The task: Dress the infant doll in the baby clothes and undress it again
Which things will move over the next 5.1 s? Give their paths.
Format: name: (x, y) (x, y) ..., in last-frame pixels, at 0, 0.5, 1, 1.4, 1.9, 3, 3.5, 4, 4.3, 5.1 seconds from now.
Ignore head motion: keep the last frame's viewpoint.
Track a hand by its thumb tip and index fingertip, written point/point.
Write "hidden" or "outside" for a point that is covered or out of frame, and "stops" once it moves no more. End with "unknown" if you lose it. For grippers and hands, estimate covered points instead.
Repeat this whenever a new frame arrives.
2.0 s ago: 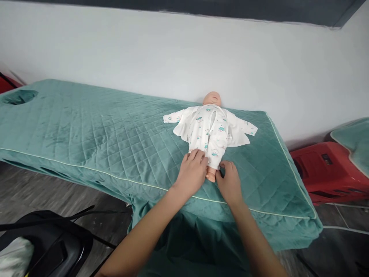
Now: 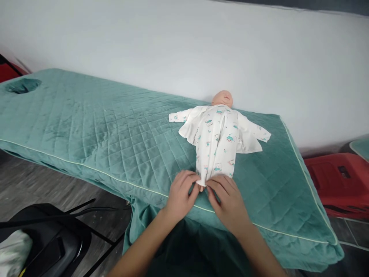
white baby shirt with teal print: (219, 124) (219, 124) (219, 124) (219, 124) (219, 124) (220, 125) (218, 125) (219, 128) (218, 131) (219, 131)
white baby pants with teal print: (216, 147) (221, 154) (220, 148) (223, 144) (221, 148) (218, 150) stops
left hand: (198, 183)/(202, 182) (192, 153)/(197, 144) (208, 147)/(210, 140) (212, 145)/(212, 139) (197, 151)/(203, 154) (185, 130)/(184, 138) (186, 126)/(184, 135) (219, 121)/(220, 127) (218, 103)/(218, 104) (223, 104)/(224, 105)
right hand: (210, 189)/(204, 185) (234, 176)/(231, 174) (225, 157)/(222, 152) (227, 153)/(225, 150) (230, 158)/(228, 160) (265, 131)/(255, 130) (242, 112)/(241, 117) (223, 108)/(230, 109) (228, 108)/(230, 109) (226, 103)/(224, 104)

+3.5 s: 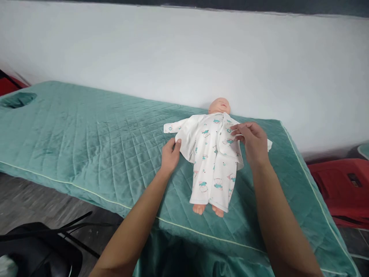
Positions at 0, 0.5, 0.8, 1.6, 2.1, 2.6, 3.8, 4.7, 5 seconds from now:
left hand: (180, 139)/(179, 149) (215, 135)/(216, 141) (214, 112)/(214, 114) (219, 113)/(221, 115) (218, 115)/(219, 116) (219, 114)/(220, 115) (218, 116)/(219, 116) (220, 116)/(220, 113) (217, 117)/(220, 113)
right hand: (239, 125)/(238, 129) (220, 118)/(226, 118) (225, 117)/(227, 118) (222, 113)/(221, 113) (223, 114)/(221, 114) (223, 116)/(221, 116) (217, 119)/(220, 116) stops

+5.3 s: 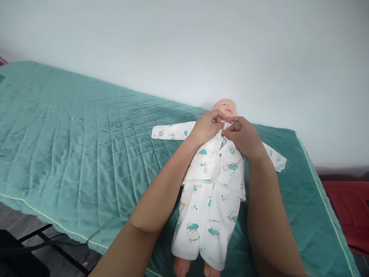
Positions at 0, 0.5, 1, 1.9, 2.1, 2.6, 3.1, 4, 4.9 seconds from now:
left hand: (220, 126)/(227, 122) (218, 123)/(227, 123) (218, 123)/(226, 123) (222, 138)/(223, 139) (222, 142)/(222, 142) (227, 139)/(227, 139) (225, 141)/(223, 139) (224, 142)/(225, 136) (218, 142)/(221, 138)
right hand: (221, 132)/(226, 123) (229, 125)/(230, 123) (233, 130)/(226, 127) (223, 145)/(228, 147) (229, 146)/(228, 147) (231, 145)/(227, 141) (224, 148)/(224, 140) (217, 150)/(221, 137) (217, 151)/(222, 136)

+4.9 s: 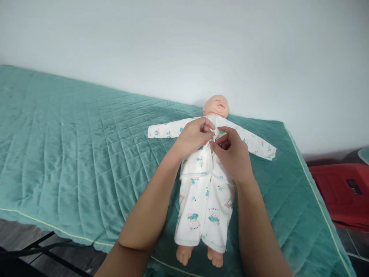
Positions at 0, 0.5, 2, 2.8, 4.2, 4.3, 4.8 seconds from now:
left hand: (213, 136)/(215, 132) (210, 142)/(212, 145) (218, 153)/(215, 153) (214, 154)/(216, 154) (215, 149)/(210, 156) (215, 149)/(214, 153) (213, 130)/(221, 130)
right hand: (213, 144)/(217, 130) (211, 151)/(222, 147) (219, 148)/(220, 154) (222, 145)/(222, 152) (228, 143)/(229, 147) (232, 141)/(232, 144) (222, 144)/(222, 136)

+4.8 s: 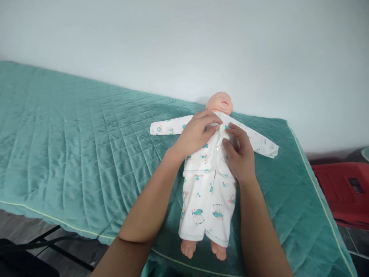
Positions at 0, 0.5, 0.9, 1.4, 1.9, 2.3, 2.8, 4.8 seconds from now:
left hand: (217, 127)/(224, 126) (218, 129)/(223, 129) (221, 127)/(222, 127) (220, 123)/(225, 115) (189, 131)/(189, 117) (160, 136)/(157, 123) (159, 135)/(155, 124) unknown
right hand: (226, 141)/(225, 133) (225, 141)/(220, 134) (225, 143)/(219, 133) (220, 129)/(221, 117) (239, 137)/(241, 126) (261, 157)/(270, 147) (257, 178)/(264, 167) outside

